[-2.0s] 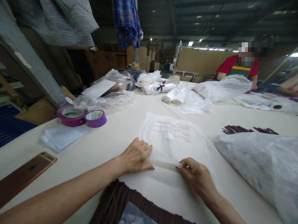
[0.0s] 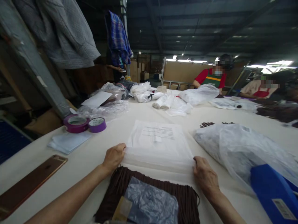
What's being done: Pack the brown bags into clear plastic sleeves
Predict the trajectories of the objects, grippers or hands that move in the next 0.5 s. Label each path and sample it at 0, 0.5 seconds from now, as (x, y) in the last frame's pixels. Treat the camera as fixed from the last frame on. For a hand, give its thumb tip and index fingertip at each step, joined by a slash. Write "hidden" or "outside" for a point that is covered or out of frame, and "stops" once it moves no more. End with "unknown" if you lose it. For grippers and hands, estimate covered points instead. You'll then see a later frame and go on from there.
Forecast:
right hand: (198, 165)/(192, 161) (189, 166)/(191, 162)

